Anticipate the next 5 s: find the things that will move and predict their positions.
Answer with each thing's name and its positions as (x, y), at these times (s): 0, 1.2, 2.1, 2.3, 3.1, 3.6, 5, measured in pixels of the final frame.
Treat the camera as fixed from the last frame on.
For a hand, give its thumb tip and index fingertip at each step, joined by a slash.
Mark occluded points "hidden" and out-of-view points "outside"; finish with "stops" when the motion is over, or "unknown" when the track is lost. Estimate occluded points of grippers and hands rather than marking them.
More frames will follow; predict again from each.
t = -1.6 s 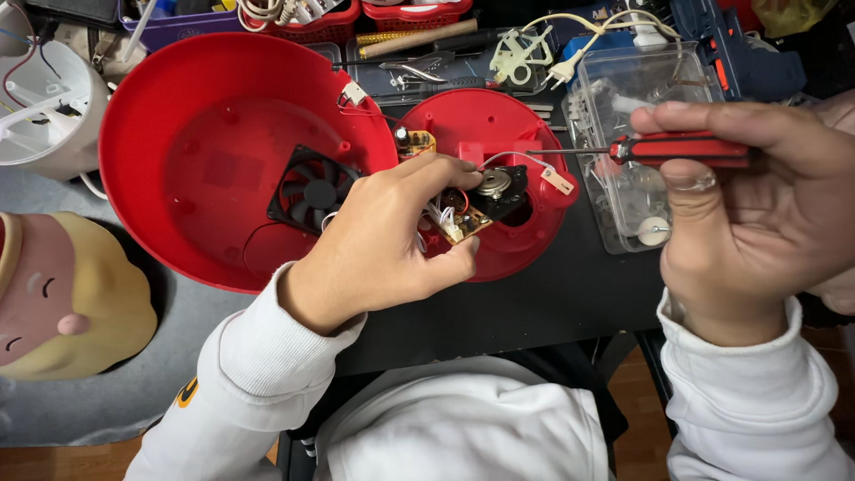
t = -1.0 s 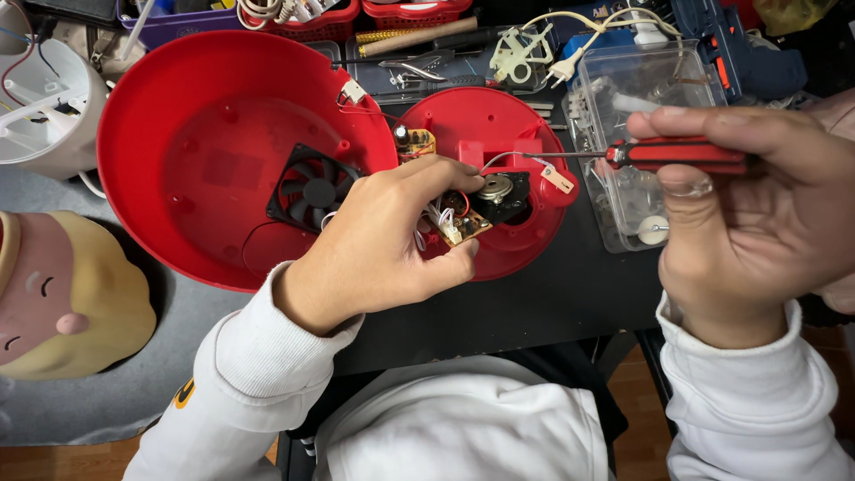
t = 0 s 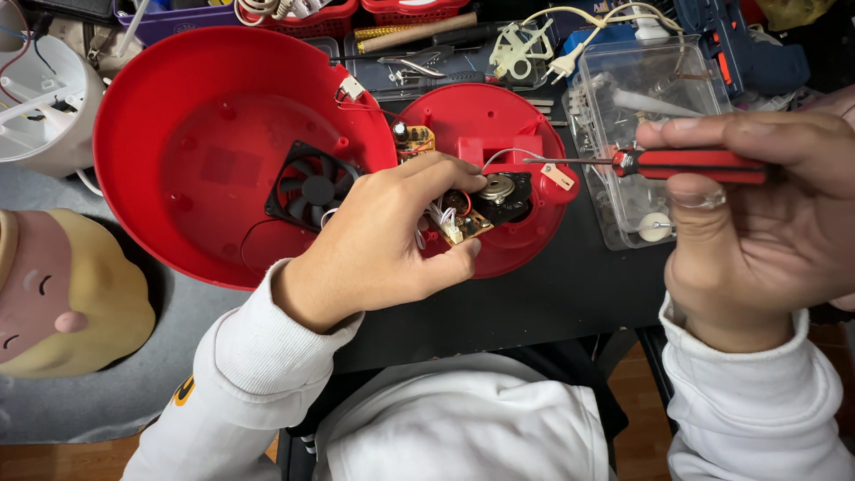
red and black screwdriver: (657, 163) (748, 152) (559, 203) (560, 206) (570, 181) (601, 177) (585, 169)
black transducer module with circuit board: (486, 200) (484, 179) (468, 215) (469, 215) (498, 194) (530, 190) (521, 183)
left hand: (469, 248)/(479, 193) (480, 247)/(466, 187) (447, 188)/(443, 209) (460, 197)/(452, 212) (537, 262)/(506, 220) (525, 241)/(470, 219) (484, 227)/(461, 219)
right hand: (684, 172)/(747, 136) (800, 137)/(845, 68) (498, 200)/(506, 177) (502, 194)/(508, 178) (516, 202)/(518, 160) (548, 198)/(534, 148) (554, 175)/(535, 142)

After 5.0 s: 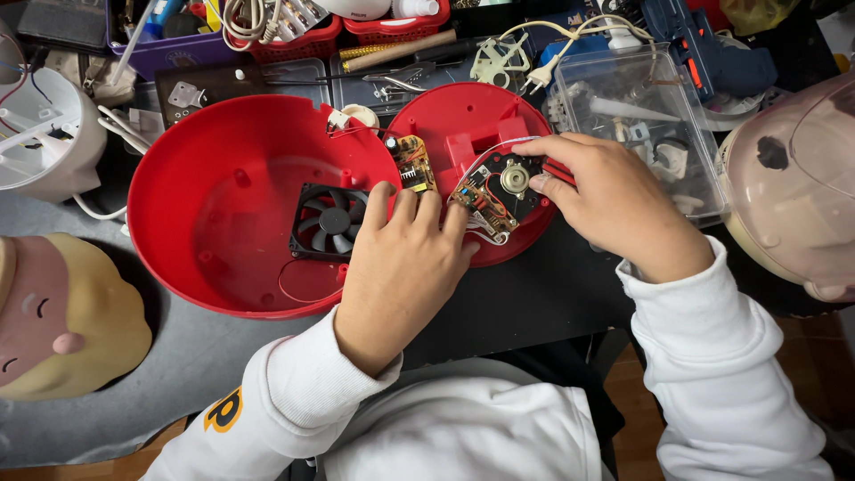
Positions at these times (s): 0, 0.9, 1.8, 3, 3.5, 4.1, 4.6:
red and black screwdriver: (564, 174) (559, 212) (565, 198) hidden (513, 215) (517, 213) (513, 220)
round red plastic base plate: (470, 174) (470, 174) (459, 187) (454, 196) (461, 194) stops
black transducer module with circuit board: (504, 190) (459, 230) (434, 260) (460, 212) (471, 215) stops
left hand: (468, 233)/(446, 226) (376, 231)/(412, 192) (410, 233)/(420, 233) (420, 187)/(444, 178) (460, 208)/(455, 182) (451, 252)/(453, 161) (442, 258)/(459, 158)
right hand: (534, 180)/(515, 149) (519, 241)/(495, 218) (528, 222)/(504, 198) (500, 240)/(471, 187) (489, 252)/(483, 199) (491, 254)/(494, 201) (487, 246)/(493, 187)

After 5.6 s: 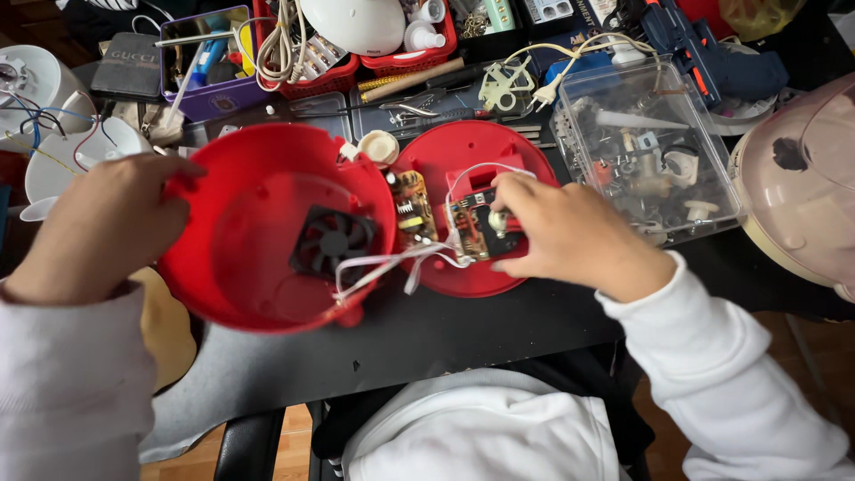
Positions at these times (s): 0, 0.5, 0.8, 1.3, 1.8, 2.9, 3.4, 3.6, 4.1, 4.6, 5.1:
red and black screwdriver: (516, 224) (532, 213) (532, 205) (528, 199) (548, 193) (537, 200) (568, 197) (569, 198) (569, 201) (562, 204) (558, 206)
red bowl-shaped housing with fan: (274, 227) (299, 335) (327, 364) (362, 352) stops
round red plastic base plate: (473, 207) (466, 221) (464, 223) (453, 216) (437, 205) (434, 202) (450, 124) (448, 128) (445, 129) stops
black transducer module with circuit board: (486, 224) (504, 234) (510, 226) (497, 212) (483, 186) (480, 192) (491, 182) (491, 188) (490, 190) (485, 192) (483, 186)
yellow power circuit board: (413, 207) (413, 207) (413, 207) (413, 207) (413, 207) (413, 207) (421, 216) (425, 219) (436, 230) (416, 224) (414, 221)
left hand: (161, 206)/(201, 179) (224, 256)/(231, 250) (322, 259)/(317, 220) (496, 223)/(482, 187) (491, 224)/(485, 153) (462, 186)/(458, 147) (470, 183)/(446, 109) (475, 189)/(447, 111) (475, 183)/(471, 97) (454, 196)/(461, 97) (449, 188)/(454, 82)
right hand: (501, 270)/(507, 207) (534, 268)/(489, 192) (551, 253)/(490, 190) (521, 240)/(514, 189) (522, 214)/(517, 162) (497, 204)/(506, 163) (506, 191)/(539, 118) (508, 195)/(539, 124) (508, 195)/(534, 126) (509, 191)/(526, 129) (507, 189)/(537, 162)

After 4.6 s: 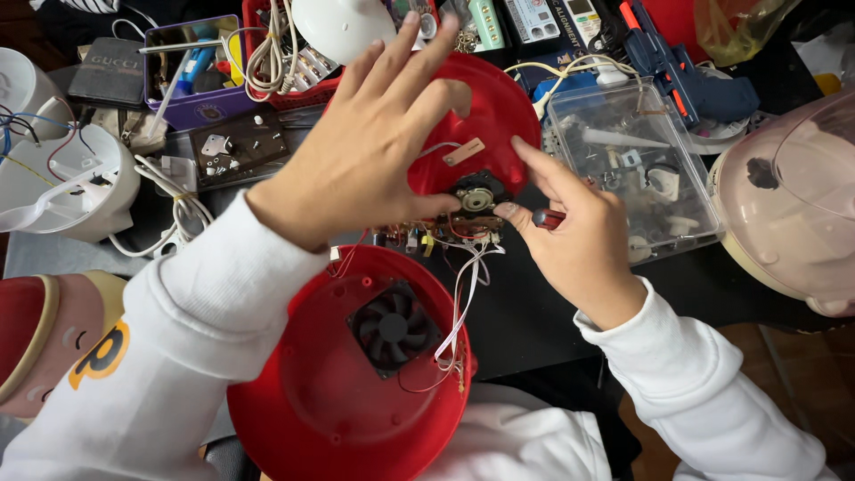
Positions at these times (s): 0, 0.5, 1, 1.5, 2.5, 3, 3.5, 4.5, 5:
red and black screwdriver: (550, 219) (546, 221) (539, 221) (538, 223) (553, 210) (559, 203) (555, 206) (535, 221) (535, 223)
left hand: (445, 211)/(453, 116) (441, 203)/(447, 101) (450, 202)/(480, 93) (457, 193)/(483, 97) (455, 197)/(495, 99) (457, 200)/(495, 98) (459, 202)/(496, 96) (477, 194)/(488, 99) (485, 202)/(485, 99)
right hand: (499, 206)/(515, 147) (497, 204)/(526, 178) (496, 205)/(523, 200) (495, 203)/(519, 186) (505, 191)/(518, 196) (508, 188)/(534, 177) (507, 189)/(526, 179) (508, 192)/(495, 164) (503, 193)/(495, 161)

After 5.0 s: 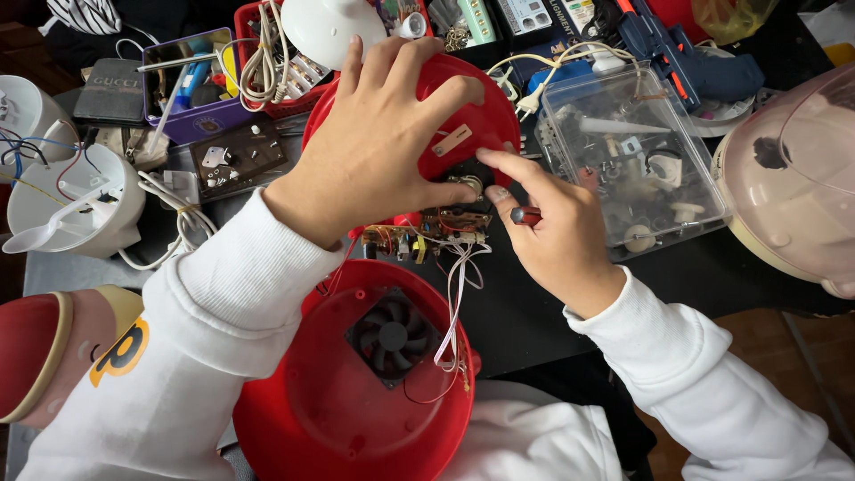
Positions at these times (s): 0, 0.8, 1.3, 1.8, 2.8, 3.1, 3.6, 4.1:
red and black screwdriver: (529, 216) (530, 215) (530, 216) (639, 162) (710, 125) (678, 140) (635, 154) (635, 146)
right hand: (497, 188)/(485, 156) (488, 193)/(497, 144) (488, 193)/(495, 147) (581, 127)/(605, 74) (678, 128)/(679, 121) (650, 151)/(652, 156) (610, 167)/(619, 167) (613, 145)/(608, 140)

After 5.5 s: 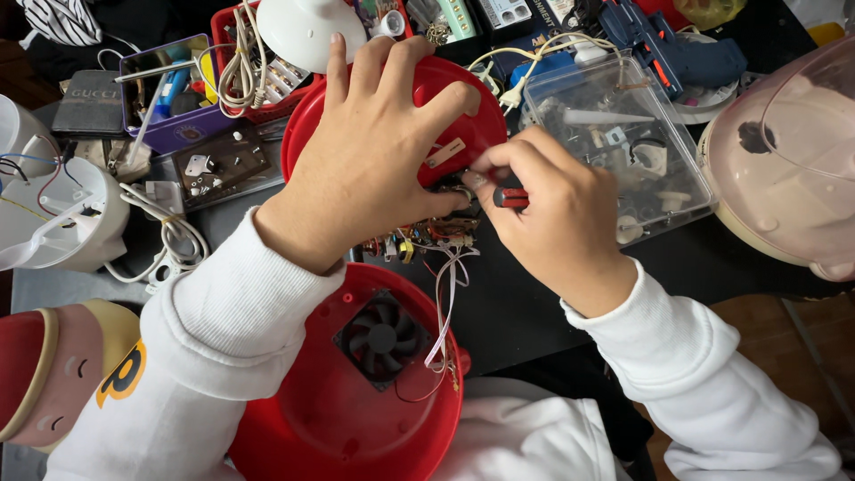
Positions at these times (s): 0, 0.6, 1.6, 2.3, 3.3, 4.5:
red and black screwdriver: (514, 198) (505, 192) (529, 158) (558, 149) (552, 159) hidden
round red plastic base plate: (394, 150) (392, 139) stops
black transducer module with circuit board: (454, 208) (447, 193) (446, 182) stops
left hand: (463, 198)/(457, 106) (457, 186)/(452, 82) (450, 178)/(449, 76) (454, 178)/(450, 75) (453, 178)/(455, 79) (454, 184)/(456, 80)
right hand: (479, 166)/(482, 174) (485, 143)/(475, 155) (513, 165)/(508, 132) (565, 152)/(583, 133) (558, 166)/(560, 161) unknown

